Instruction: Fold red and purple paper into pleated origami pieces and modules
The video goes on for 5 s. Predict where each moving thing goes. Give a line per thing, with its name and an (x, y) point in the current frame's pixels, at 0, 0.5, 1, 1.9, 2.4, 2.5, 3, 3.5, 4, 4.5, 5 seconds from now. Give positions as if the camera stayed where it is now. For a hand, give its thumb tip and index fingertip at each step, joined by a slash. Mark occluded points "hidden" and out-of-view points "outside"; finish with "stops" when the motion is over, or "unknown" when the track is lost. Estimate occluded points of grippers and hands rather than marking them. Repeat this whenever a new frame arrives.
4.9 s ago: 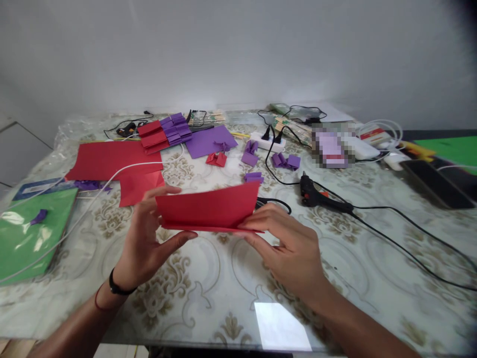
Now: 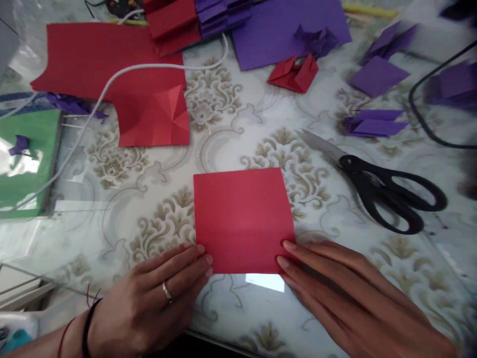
left hand: (190, 292)/(210, 279) (216, 258)/(226, 230) (205, 256)/(229, 257) (206, 263)/(256, 271) (203, 274)/(252, 273) (207, 280)/(252, 274) (193, 288)/(231, 276) (182, 307)/(212, 280) (180, 300)/(207, 279) (187, 293)/(196, 281) (204, 270)/(213, 262)

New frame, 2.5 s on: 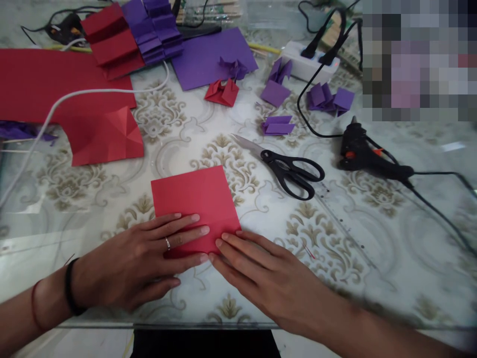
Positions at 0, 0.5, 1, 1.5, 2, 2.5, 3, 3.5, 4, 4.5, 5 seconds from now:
red square paper sheet: (196, 214) (191, 217) (190, 218) (193, 219) (197, 220) (193, 215) (197, 209) (196, 212) (200, 220) (213, 232) (207, 250)
left hand: (174, 274)/(209, 257) (162, 285)/(192, 264) (153, 305)/(177, 272) (152, 300)/(174, 273) (156, 290)/(165, 278) (168, 264)/(176, 256) (147, 260)/(168, 247) (139, 254)/(156, 246) (187, 261)/(177, 233) (173, 245)/(186, 225) (168, 231)/(198, 223)
right hand: (236, 277)/(212, 257) (246, 272)/(228, 255) (241, 271)/(221, 255) (223, 279)/(206, 259) (260, 254)/(239, 247) (224, 217)/(213, 196) (187, 263)/(170, 249) (194, 283)/(189, 271) (223, 205)/(198, 186) (216, 205)/(200, 176) (248, 257)/(234, 247)

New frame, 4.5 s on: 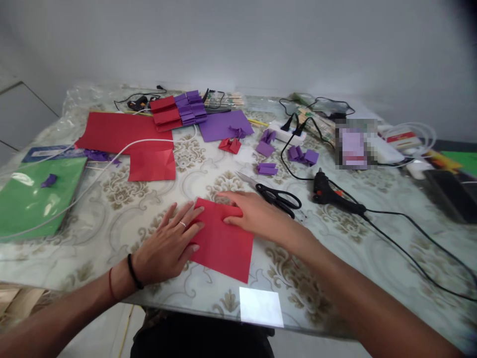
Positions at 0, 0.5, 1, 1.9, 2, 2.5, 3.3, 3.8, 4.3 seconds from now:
red square paper sheet: (222, 238) (218, 248) (210, 232) (212, 231) (213, 231) (212, 230) (212, 230) (213, 228) (209, 232)
left hand: (192, 243)/(203, 229) (189, 232)/(212, 229) (211, 247)/(220, 229) (202, 237)/(219, 236) (201, 238)/(222, 235) (197, 242)/(226, 233) (201, 246)/(226, 234) (203, 242)/(226, 230) (193, 239)/(222, 232)
right hand: (225, 218)/(215, 196) (247, 253)/(238, 247) (228, 229)/(230, 227) (242, 243)/(229, 232) (242, 243)/(228, 232) (243, 245)/(227, 234) (236, 241)/(230, 228) (241, 238)/(234, 228) (221, 263)/(210, 249)

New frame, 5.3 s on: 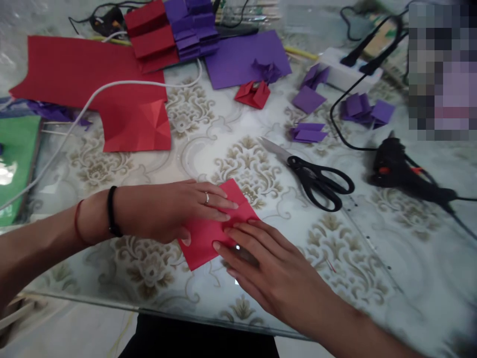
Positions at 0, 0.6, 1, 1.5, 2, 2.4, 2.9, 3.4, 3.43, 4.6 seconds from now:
left hand: (192, 236)/(231, 224) (200, 228)/(246, 229) (188, 229)/(250, 219) (188, 231)/(249, 221) (191, 231)/(250, 221) (192, 232)/(241, 218) (211, 238)/(226, 227) (210, 240)/(235, 226) (212, 241)/(237, 225) (213, 254)/(250, 229)
right hand: (230, 265)/(217, 245) (230, 265)/(217, 246) (230, 265)/(217, 244) (229, 266)/(217, 244) (226, 267)/(217, 243) (230, 268)/(216, 244) (229, 266)/(216, 242) (228, 264)/(217, 242) (229, 264)/(217, 243) (280, 243)/(261, 229)

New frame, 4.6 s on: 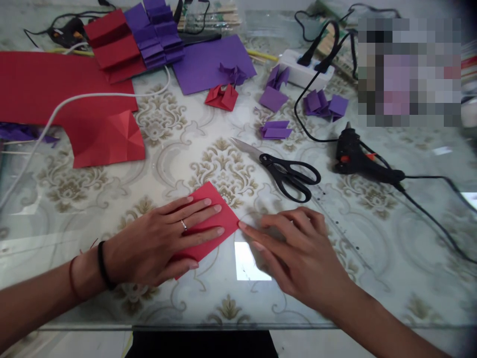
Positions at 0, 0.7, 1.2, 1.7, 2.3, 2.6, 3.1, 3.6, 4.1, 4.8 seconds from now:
red square paper sheet: (196, 228) (199, 245) (200, 244) stops
left hand: (196, 260)/(228, 231) (212, 253)/(207, 214) (219, 263)/(217, 208) (218, 268)/(225, 215) (217, 268)/(224, 215) (218, 267)/(223, 214) (214, 266)/(230, 225) (214, 267)/(230, 223) (217, 267)/(220, 210) (217, 267)/(213, 203)
right hand: (256, 241)/(239, 229) (221, 240)/(217, 210) (224, 244)/(218, 218) (247, 277)/(231, 256) (238, 295)/(222, 276) (235, 295)/(220, 273) (237, 299)/(220, 274) (233, 274)/(225, 245) (225, 250)/(220, 221) (235, 235)/(215, 199)

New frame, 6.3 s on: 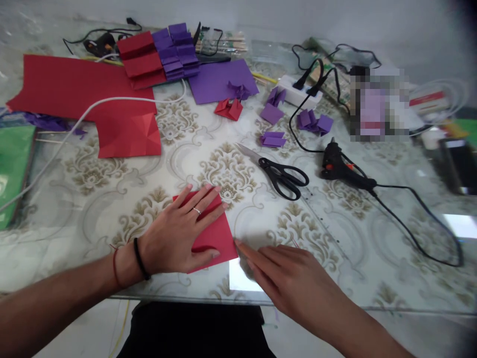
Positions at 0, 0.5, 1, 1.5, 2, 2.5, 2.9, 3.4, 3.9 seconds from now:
left hand: (219, 252)/(226, 207) (218, 251)/(225, 206) (217, 250)/(229, 214) (218, 250)/(222, 217) (219, 248)/(212, 236) (217, 250)/(210, 235) (216, 248)/(210, 215) (215, 243)/(207, 218) (190, 223)/(202, 178)
right hand: (254, 259)/(235, 245) (260, 271)/(239, 260) (260, 249)/(258, 253) (239, 248)/(228, 230) (235, 237)/(221, 209) (223, 213)/(213, 185) (245, 234)/(224, 210) (268, 282)/(237, 257) (213, 224)/(203, 197)

